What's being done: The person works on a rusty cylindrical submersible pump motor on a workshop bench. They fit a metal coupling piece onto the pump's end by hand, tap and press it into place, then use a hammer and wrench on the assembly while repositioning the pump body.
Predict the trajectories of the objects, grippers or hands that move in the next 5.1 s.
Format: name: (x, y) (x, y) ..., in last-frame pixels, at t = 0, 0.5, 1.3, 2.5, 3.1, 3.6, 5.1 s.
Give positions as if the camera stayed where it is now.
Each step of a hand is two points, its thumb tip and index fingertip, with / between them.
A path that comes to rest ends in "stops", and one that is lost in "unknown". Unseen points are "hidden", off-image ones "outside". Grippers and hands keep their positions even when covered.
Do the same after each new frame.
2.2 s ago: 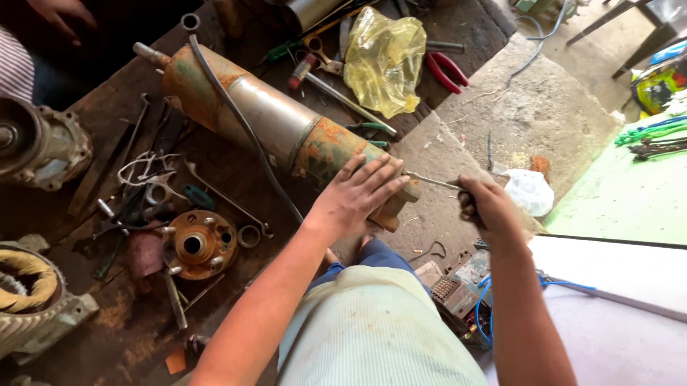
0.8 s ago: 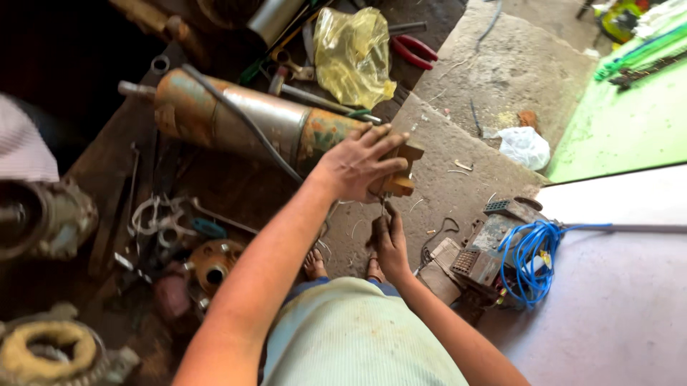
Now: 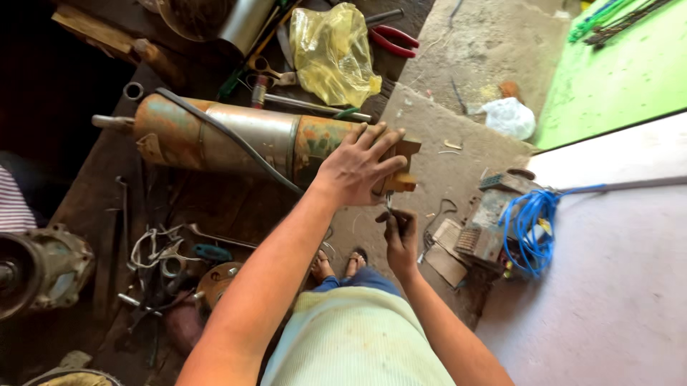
silver open-ended wrench: (390, 216) (387, 204) (378, 238) (387, 210) (390, 222) (381, 216) (386, 212)
right hand: (389, 217)/(391, 211) (386, 198)/(379, 202) (382, 226)/(370, 233) (392, 206)/(379, 211) (392, 211)/(380, 214) (386, 207)/(372, 214) (392, 214)/(376, 220)

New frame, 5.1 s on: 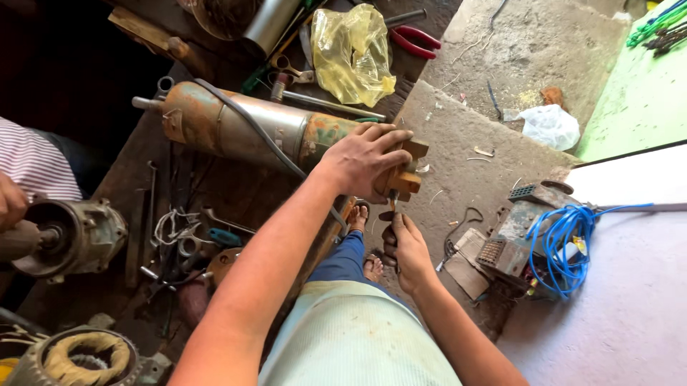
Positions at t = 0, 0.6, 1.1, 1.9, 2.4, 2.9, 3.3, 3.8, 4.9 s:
silver open-ended wrench: (394, 212) (393, 216) (393, 211) (403, 219) (406, 226) (400, 218) (398, 221) (407, 218) (399, 216)
left hand: (385, 204)/(408, 158) (381, 208)/(409, 168) (384, 204)/(407, 166) (413, 179)/(423, 162) (416, 181)/(422, 167) (386, 196)/(412, 162) (403, 179)/(417, 160) (418, 180)/(421, 160) (394, 180)/(413, 159)
right hand: (399, 215)/(383, 220) (396, 220)/(387, 224) (398, 206)/(388, 214) (405, 212)/(398, 231) (410, 224)/(396, 228) (404, 220)/(387, 223) (401, 224)/(393, 231) (407, 209)/(405, 226) (406, 218)/(398, 237)

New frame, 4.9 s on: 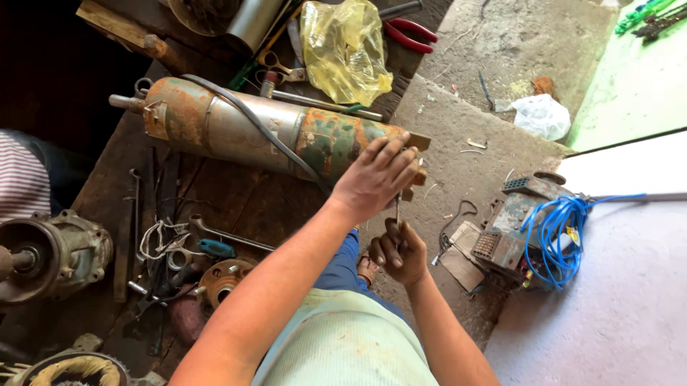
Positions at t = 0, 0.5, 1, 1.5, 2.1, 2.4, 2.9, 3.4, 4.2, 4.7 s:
rusty cylindrical submersible pump motor: (279, 136) (279, 137) (276, 142) (280, 138) (282, 137) (285, 135) (287, 137) (272, 167) (269, 179) (270, 177)
silver open-ended wrench: (398, 219) (402, 219) (401, 231) (403, 223) (399, 218) (402, 219) (403, 210) (394, 249) (472, 217) (441, 195)
left hand: (393, 183)/(412, 161) (411, 186)/(415, 167) (398, 199)/(408, 177) (394, 201)/(411, 163) (399, 181)/(413, 160) (413, 182)/(419, 158) (419, 175)/(421, 156) (391, 233)/(408, 198) (392, 224)/(383, 178) (411, 228)/(408, 219)
right hand: (405, 221)/(398, 241) (407, 213)/(405, 228) (407, 232)/(398, 256) (409, 219)/(403, 246) (414, 228)/(406, 242) (424, 229)/(412, 241) (411, 202)/(410, 224) (403, 247)/(394, 261) (468, 225)/(472, 211) (441, 195)/(442, 185)

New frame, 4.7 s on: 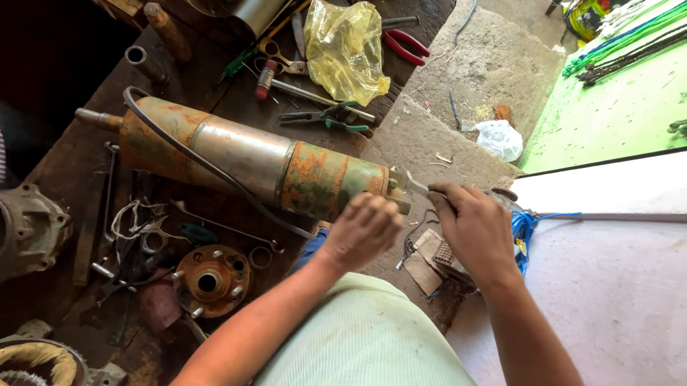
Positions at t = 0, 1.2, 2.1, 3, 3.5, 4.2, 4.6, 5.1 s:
silver open-ended wrench: (432, 193) (402, 160) (435, 128) (378, 154) (274, 131) (278, 136) stops
left hand: (396, 225)/(395, 215) (422, 211)/(412, 193) (425, 206)/(423, 194) (370, 223)/(369, 201) (367, 220)/(368, 198) (351, 245)/(340, 229) (334, 258)/(315, 244) (268, 288)/(249, 286)
right hand: (432, 193)/(433, 184) (444, 171)/(443, 166) (446, 143)/(463, 136) (404, 160)/(413, 151) (313, 120)/(311, 110) (432, 152)/(438, 142) (436, 203)/(430, 187) (432, 194)/(429, 173)

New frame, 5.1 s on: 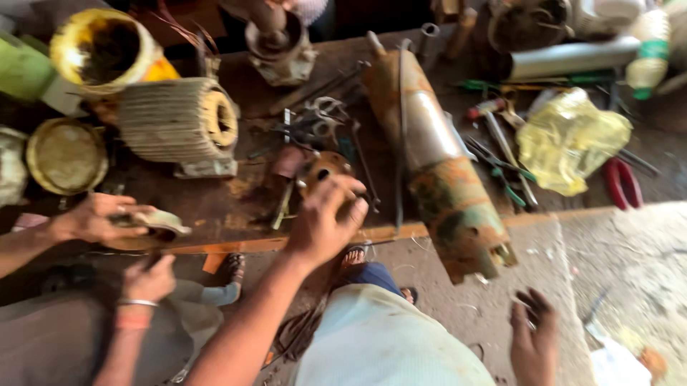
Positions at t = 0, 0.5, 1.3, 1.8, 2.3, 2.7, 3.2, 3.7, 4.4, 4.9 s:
dark steel hammer: (201, 58) (201, 58) (201, 60) (200, 55) (186, 159) (408, 344) outside (464, 319) (484, 375) (462, 337)
left hand: (364, 202)/(358, 187) (182, 53)/(180, 57) (227, 101)/(218, 89) (197, 51)/(190, 42) (155, 293)/(231, 267) (407, 315)/(403, 316) (394, 179)/(438, 132) (425, 194)/(457, 129) (425, 193)/(459, 134) (425, 193)/(456, 138)
right hand: (517, 308)/(532, 292) (548, 305)/(560, 310) (515, 351)/(525, 356) (525, 363)/(532, 369) (412, 342)/(457, 326) (395, 356)/(408, 333) outside (451, 330)/(434, 318) (458, 382)/(442, 369) (444, 341)/(431, 341)

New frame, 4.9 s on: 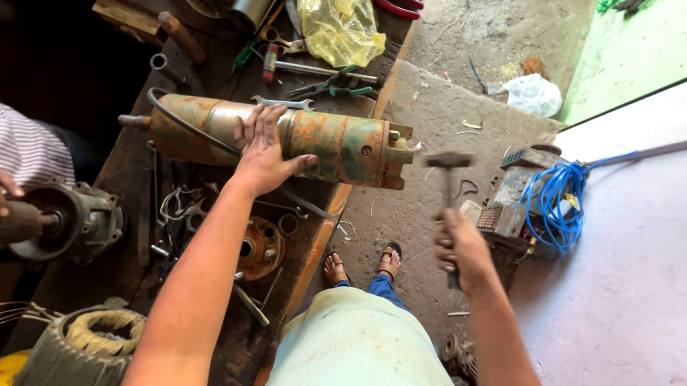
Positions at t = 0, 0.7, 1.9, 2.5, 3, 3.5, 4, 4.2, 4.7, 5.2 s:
dark steel hammer: (450, 204) (580, 222) (407, 201) (438, 198) (466, 191) (475, 173) (471, 187) (582, 215) (510, 217) (575, 251)
left hand: (315, 163)/(281, 106) (318, 162)/(284, 106) (313, 181)/(307, 110) stops
right hand: (446, 221)/(441, 230) (572, 212)/(560, 224) (408, 215)/(404, 223) (437, 214)/(429, 224) (461, 208)/(455, 220) (466, 192)/(463, 199) (460, 210)/(464, 215) (562, 210)/(557, 219) (476, 213)/(473, 223) (548, 247)/(544, 251)

